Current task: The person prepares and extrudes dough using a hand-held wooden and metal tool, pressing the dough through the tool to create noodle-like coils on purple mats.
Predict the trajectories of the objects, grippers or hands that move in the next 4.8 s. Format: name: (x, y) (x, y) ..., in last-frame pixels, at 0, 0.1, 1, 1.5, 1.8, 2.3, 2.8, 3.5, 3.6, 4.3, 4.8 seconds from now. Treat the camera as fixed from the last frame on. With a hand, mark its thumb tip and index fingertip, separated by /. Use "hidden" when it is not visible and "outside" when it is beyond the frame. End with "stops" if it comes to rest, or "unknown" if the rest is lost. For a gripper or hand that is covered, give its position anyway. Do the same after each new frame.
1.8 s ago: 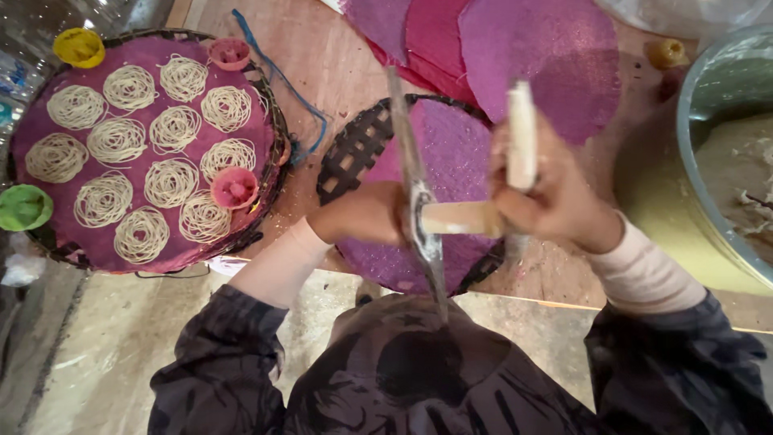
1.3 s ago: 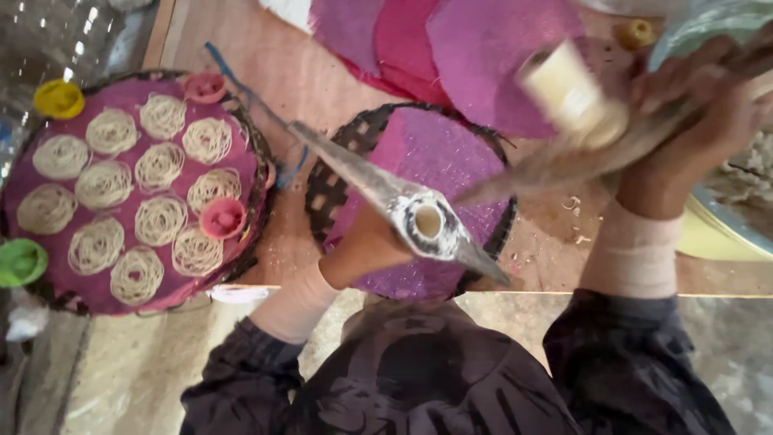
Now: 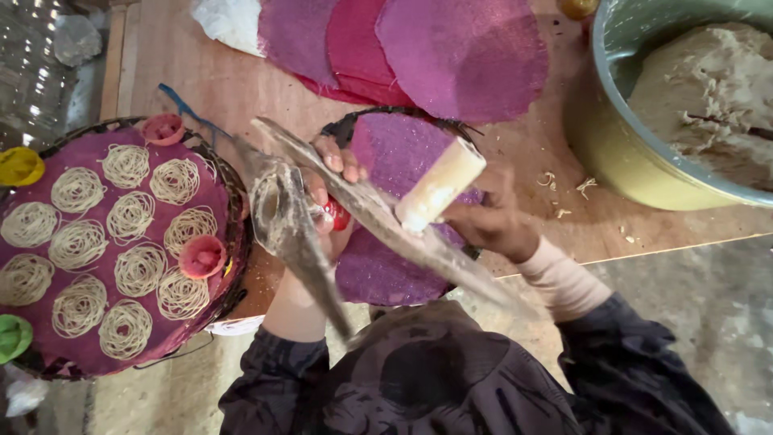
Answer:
wooden press handle with metal barrel: (280, 211) (286, 211) (356, 162) (392, 162) (383, 167) (408, 168) (407, 148) (342, 126) (341, 123) (340, 107) (337, 122)
wooden plunger with handle: (411, 230) (412, 237) (340, 94) (371, 66) (357, 72) (380, 80) (349, 100) (276, 94) (270, 97) (274, 88) (265, 103)
long thin dough spatula: (737, 124) (737, 124) (695, 127) outside outside (740, 177) (661, 131) (479, 168) (503, 152) (417, 158) (533, 162)
dough portion / noodle coil: hidden hidden hidden hidden hidden (587, 204) (539, 119) (385, 119) (360, 119) stops
left hand: (335, 231)/(320, 211) (335, 229)/(320, 212) (359, 169)/(346, 157) (361, 168)/(349, 157) (354, 178)/(342, 167) (372, 179)/(362, 168) (413, 103)/(398, 95) (357, 103)/(312, 90) (344, 106)/(345, 80) (326, 122)/(331, 80) (276, 130)/(307, 79)
right hand: (447, 215)/(438, 212) (445, 214)/(435, 200) (712, 149)/(731, 128) (733, 107)/(741, 107) (701, 123)/(732, 136) (666, 178)/(650, 181) (685, 153)/(661, 145) (514, 181)/(497, 151) (536, 167)/(529, 151) (454, 195)/(437, 158) (580, 204)/(562, 200)

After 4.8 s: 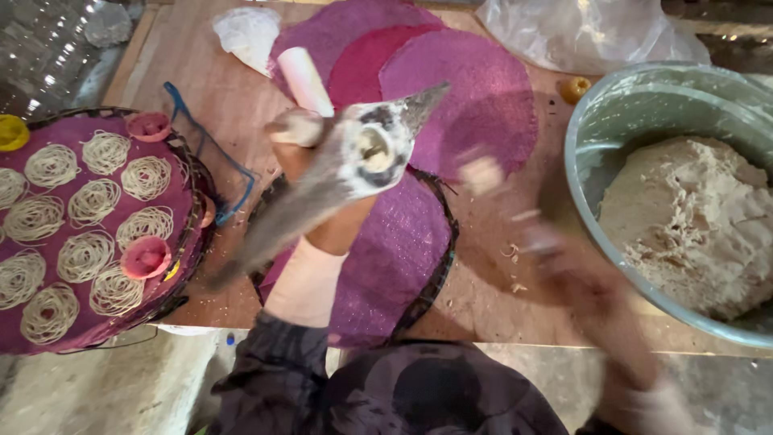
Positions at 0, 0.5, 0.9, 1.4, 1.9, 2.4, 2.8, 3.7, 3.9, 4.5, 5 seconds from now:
wooden press handle with metal barrel: (368, 150) (299, 182) (321, 218) (365, 279) (351, 245) (329, 293) (322, 324) (327, 312) (233, 346) (231, 341) (241, 332)
wooden plunger with handle: (306, 115) (405, 253) (480, 202) (356, 230) (367, 207) (328, 262) (320, 287) (317, 279) (300, 281) (303, 278) (327, 265)
long thin dough spatula: (531, 230) (657, 270) stops
dough portion / noodle coil: (373, 150) (351, 189) (336, 215) hidden hidden hidden hidden hidden (356, 310) stops
left hand: (307, 142)/(352, 104) (339, 210)/(340, 196) (353, 216)/(336, 194) (394, 275)/(377, 255) (371, 267)/(349, 234) (161, 331)/(195, 295) (158, 376)/(200, 373) (165, 361)/(201, 368) (138, 362)/(179, 366) (137, 356)/(183, 361) (305, 284)/(309, 267)
right hand: (562, 277)/(548, 269) (461, 250)/(407, 242) (484, 201)/(455, 195) (393, 287)/(383, 203) (415, 231)/(401, 257) (378, 240)/(400, 266) (374, 268)/(404, 265) (374, 256)/(405, 241) (356, 260)/(381, 240) (362, 262)/(368, 239) (371, 261)/(366, 245)

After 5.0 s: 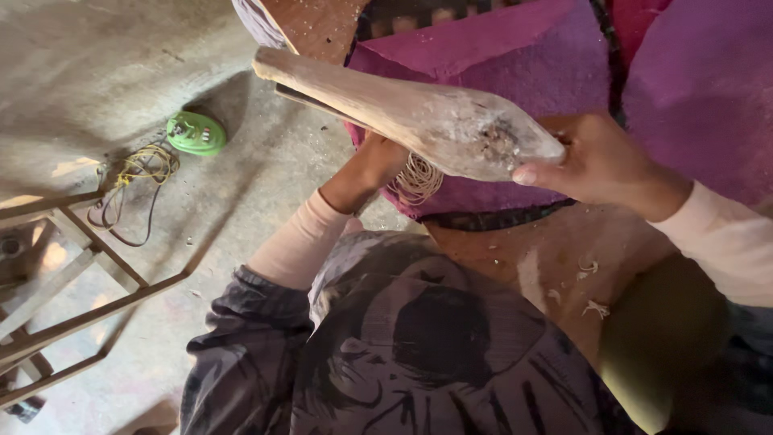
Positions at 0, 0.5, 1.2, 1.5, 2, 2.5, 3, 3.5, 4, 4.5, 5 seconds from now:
wooden press handle with metal barrel: (326, 109) (336, 85) (203, 179) (204, 185) (356, 173) (547, 159) (525, 196) (534, 170) (515, 91) (607, 71) (549, 121)
wooden plunger with handle: (465, 130) (467, 113) (103, 146) (113, 150) (340, 123) (613, 176) (740, 289) outside (640, 221) (626, 267) (670, 191)
round purple cloth mat: (495, 79) (495, 79) (489, 129) (488, 134) (512, 139) stops
left hand: (422, 124)/(436, 109) (412, 185)/(400, 138) (203, 126)/(146, 114) (206, 139)/(142, 125) (361, 134)/(353, 104) (568, 152)/(573, 134) (500, 229)/(536, 210) (590, 215)/(607, 174) (553, 90)/(591, 51) (617, 140)/(621, 96) (624, 161)/(627, 129)
right hand: (518, 178)/(517, 151) (512, 160)/(518, 129) (493, 105)/(492, 70) (486, 37)/(508, 29) (566, 16)/(572, 23) (664, 71)/(686, 55) (721, 266)/outside outside outside (637, 267)/(659, 285) outside

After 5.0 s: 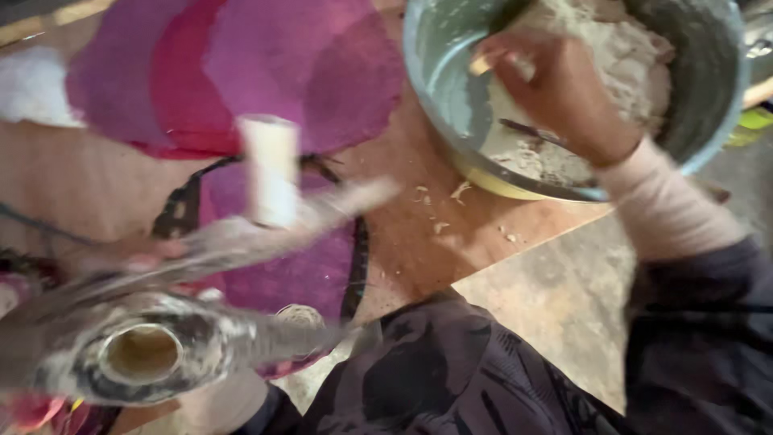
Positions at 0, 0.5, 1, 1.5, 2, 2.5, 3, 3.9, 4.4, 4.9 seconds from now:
wooden press handle with metal barrel: (140, 350) (209, 280) (254, 253) (344, 222) (314, 206) (213, 189) (206, 192) (148, 208) (114, 289) (197, 380)
wooden plunger with handle: (272, 224) (211, 170) (252, 146) (294, 134) (230, 151) (120, 165) (108, 156) (317, 214) (291, 196) (147, 324)
long thin dough spatula: (531, 133) (637, 143) (678, 178) (631, 172) (472, 165) (386, 191) (347, 189) hidden hidden hidden
lump of dough: hidden hidden (528, 177) (543, 158) (349, 179) (214, 185) (219, 177) (138, 210) (104, 292) hidden
left hand: (214, 277)/(203, 260) (135, 266)/(125, 245) (190, 270)/(180, 237) (297, 225)/(273, 188) (311, 168)/(278, 175) (235, 166)/(176, 175) (223, 194)/(164, 181) (215, 226)/(177, 189) (146, 260)/(99, 255) (217, 361)/(170, 365)
right hand: (492, 66)/(485, 56) (614, 149)/(606, 133) (634, 173)/(629, 166) (658, 183)/(636, 178) (431, 186)/(427, 167) (409, 211)/(396, 184) (356, 213)/(352, 202) (365, 240)/(326, 231) (320, 185)/(273, 206) (217, 348)/(86, 298)

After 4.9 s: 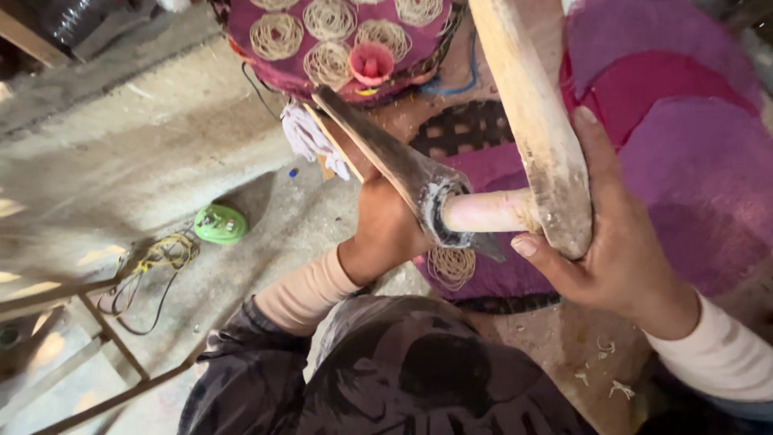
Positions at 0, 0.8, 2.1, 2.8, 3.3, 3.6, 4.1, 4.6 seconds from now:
wooden press handle with metal barrel: (441, 208) (456, 172) (603, 161) (620, 149) (585, 148) (632, 165) (535, 157) (467, 183)
wooden plunger with handle: (550, 175) (524, 148) (691, 165) (700, 167) (653, 161) (693, 200) (595, 159) (528, 167)
dark woven round tray: (465, 130) (465, 130) (465, 130) (485, 197) (424, 178) (465, 166) (443, 167) (443, 167)
round purple cloth mat: (501, 236) (501, 236) (467, 196) (472, 194) (422, 174) (462, 161) (469, 200) (469, 200)
dough portion / noodle coil: (452, 263) (452, 263) (452, 263) (456, 280) (410, 245) (479, 222) (528, 257) (528, 257)
left hand: (460, 219)/(457, 182) (489, 193)/(471, 151) (410, 137)/(375, 100) (378, 168)/(386, 154) (316, 139)/(330, 128) (351, 153)/(359, 136) (395, 218)/(347, 179) unknown
right hand: (520, 239)/(587, 120) (562, 231)/(514, 174) (680, 241)/(626, 219) (688, 210)/(648, 199) (656, 184)/(590, 178) (707, 168)/(633, 160) (605, 207)/(571, 226) (553, 231)/(514, 208)

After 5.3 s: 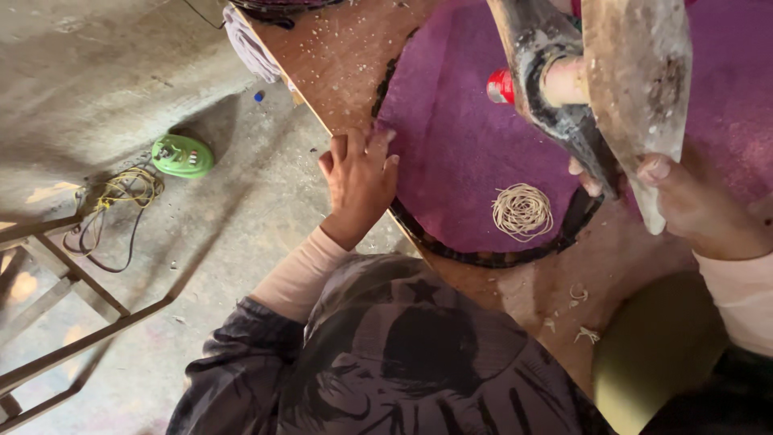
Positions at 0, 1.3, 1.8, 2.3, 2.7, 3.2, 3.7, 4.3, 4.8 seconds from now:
wooden press handle with metal barrel: (550, 82) (393, 158) (371, 214) (323, 216) (322, 203) (382, 197) (456, 189) (418, 189) (418, 169)
wooden plunger with handle: (634, 79) (384, 212) (375, 264) (325, 260) (318, 254) (420, 147) (529, 160) (472, 160) (482, 144)
round purple cloth mat: (477, 133) (548, 112) (548, 112) (548, 112) (527, 115) (484, 89) stops
small pink plastic cup: outside outside outside outside (456, 47) (425, 41) hidden hidden hidden
left hand: (398, 161)/(386, 130) (398, 182)/(337, 121) (407, 208)/(370, 153) (364, 207)/(329, 167) (354, 203)/(323, 171) (437, 139)/(420, 83) (233, 113)/(317, 38) (261, 100)/(290, 126) (256, 75)/(292, 102)
right hand: (653, 166)/(592, 145) (494, 267)/(470, 173) outside outside (450, 77)/(451, 61) (558, 191)/(491, 149) (620, 204)/(571, 195) (541, 174)/(566, 198) (564, 163)/(588, 180)

